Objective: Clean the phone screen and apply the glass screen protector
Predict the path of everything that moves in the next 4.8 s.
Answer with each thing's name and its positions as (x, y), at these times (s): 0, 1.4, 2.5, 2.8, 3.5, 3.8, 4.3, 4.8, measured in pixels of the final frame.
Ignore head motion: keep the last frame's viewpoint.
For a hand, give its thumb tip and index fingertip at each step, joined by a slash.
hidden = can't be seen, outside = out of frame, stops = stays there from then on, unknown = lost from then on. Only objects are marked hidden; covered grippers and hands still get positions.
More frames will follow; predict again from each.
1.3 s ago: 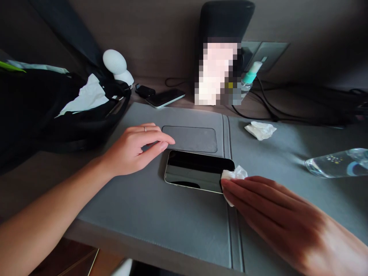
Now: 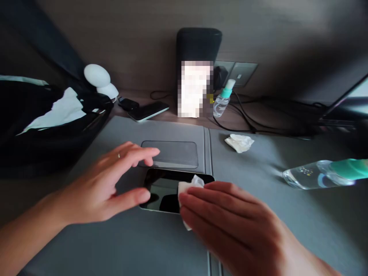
folded white wipe: (189, 192) (192, 200) (222, 190) (248, 172) (246, 167) stops
clear glass screen protector: (169, 154) (169, 154) (168, 153) (170, 153) (168, 153) (174, 159) (178, 174) (175, 181)
left hand: (147, 187)/(158, 153) (151, 212)/(160, 181) (143, 165)/(148, 146) (143, 163)/(147, 145) (136, 159)/(150, 148) (138, 167)/(149, 160) (141, 177)/(162, 167) (148, 195)/(164, 164)
right hand: (208, 227)/(183, 217) (191, 218)/(185, 195) (223, 188)/(216, 192) (239, 168)/(228, 166) (210, 168)/(205, 145) (208, 174)/(202, 151) (213, 193)/(197, 186) (215, 200)/(197, 197)

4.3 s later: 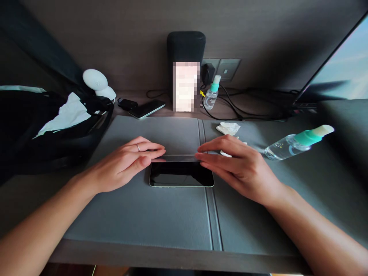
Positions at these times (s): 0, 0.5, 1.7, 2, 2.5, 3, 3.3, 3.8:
clear glass screen protector: (179, 157) (176, 163) (176, 170) stops
left hand: (150, 160)/(165, 153) (156, 175)/(167, 150) (162, 187)/(171, 153) (161, 189)/(170, 156) (159, 187)/(169, 159) (159, 187)/(167, 164) stops
right hand: (207, 163)/(195, 160) (209, 168)/(195, 166) (199, 183)/(187, 154) (202, 185)/(189, 161) (201, 185)/(186, 164) stops

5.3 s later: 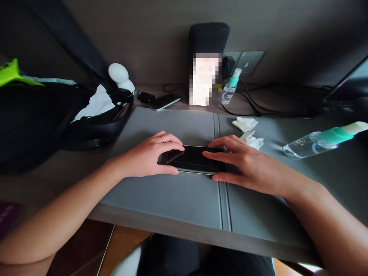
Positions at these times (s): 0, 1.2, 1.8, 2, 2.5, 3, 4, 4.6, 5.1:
folded white wipe: (252, 140) (252, 140) (252, 140) (252, 140) (252, 140) (245, 149) (185, 158) (209, 155) (210, 158)
left hand: (177, 171)/(183, 152) (178, 170)/(184, 150) (178, 170)/(184, 150) (178, 170)/(186, 150) (179, 169)/(183, 139) (177, 171)/(183, 149) stops
right hand: (215, 175)/(202, 155) (221, 159)/(208, 157) (211, 163)/(196, 161) (214, 163)/(201, 163) (221, 151)/(212, 146) (240, 147)/(242, 145) (187, 165)/(183, 168) (220, 163)/(211, 162) (214, 164)/(209, 167)

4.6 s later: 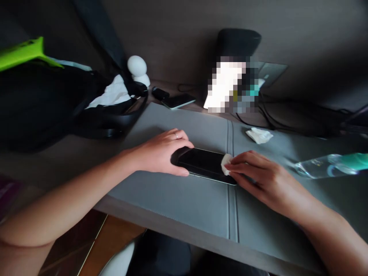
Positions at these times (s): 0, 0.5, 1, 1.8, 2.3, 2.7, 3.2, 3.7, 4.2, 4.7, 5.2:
folded white wipe: (227, 164) (233, 166) (181, 157) (237, 166) (235, 163) (219, 161) (238, 167) (242, 163) (236, 169) (195, 156) (191, 148)
left hand: (190, 173)/(197, 152) (192, 174)/(198, 152) (190, 174)/(193, 155) (190, 172)/(197, 152) (189, 175)/(198, 151) (186, 174)/(194, 150) (182, 171)/(192, 150) (184, 171)/(190, 151) (186, 174)/(188, 151) (185, 173)/(186, 151) (185, 171)/(185, 154)
right hand: (239, 175)/(230, 173) (234, 174)/(227, 176) (189, 162)/(190, 169) (231, 178)/(222, 176) (236, 172)/(229, 176) (222, 173)/(214, 173) (229, 188)/(230, 175) (238, 173)/(232, 175) (238, 173)/(231, 173) (198, 161)/(195, 164) (194, 158)/(191, 162)

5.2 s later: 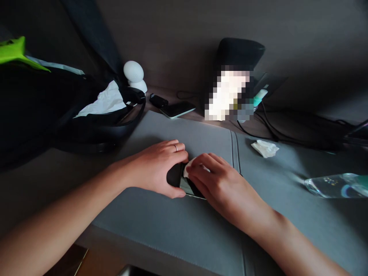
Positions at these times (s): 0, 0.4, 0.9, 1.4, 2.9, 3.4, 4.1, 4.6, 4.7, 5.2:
folded white wipe: (189, 168) (186, 179) (226, 178) (212, 186) (261, 170) (262, 173) (240, 184) stops
left hand: (182, 192)/(182, 170) (182, 190)/(181, 171) (180, 188)/(183, 168) (179, 189)/(189, 165) (180, 190)/(188, 165) (181, 187)/(188, 165) (184, 197)/(194, 164) (180, 189)/(188, 163) (181, 187)/(188, 163) (183, 199)/(192, 163)
right hand: (193, 176)/(190, 179) (191, 186)/(190, 190) (233, 185)/(224, 190) (220, 199)/(216, 198) (256, 169)/(251, 170) (257, 167)/(250, 168) (242, 201)/(235, 196) (244, 206)/(235, 193) (244, 204)/(234, 194) (246, 208)/(233, 190)

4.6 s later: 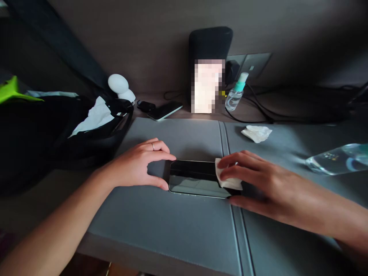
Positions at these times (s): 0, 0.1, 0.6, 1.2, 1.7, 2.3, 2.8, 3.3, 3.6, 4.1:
folded white wipe: (228, 174) (227, 174) (226, 174) (230, 176) (229, 178) (231, 177) (231, 178) (231, 178) (232, 181) (229, 175)
left hand: (169, 188)/(176, 161) (170, 187)/(176, 162) (173, 198)/(179, 162) (172, 186)/(180, 160) (173, 185)/(181, 160) (173, 186)/(181, 160) (173, 188)/(181, 160) (174, 189)/(181, 160) (174, 190)/(181, 160) (175, 192)/(181, 160)
right hand: (233, 197)/(222, 185) (232, 195)/(222, 185) (235, 198)/(220, 182) (238, 200)/(227, 188) (240, 199)/(225, 189) (240, 199)/(224, 188) (241, 198)/(225, 187) (241, 198)/(226, 189) (239, 197)/(225, 189) (232, 189)/(222, 187)

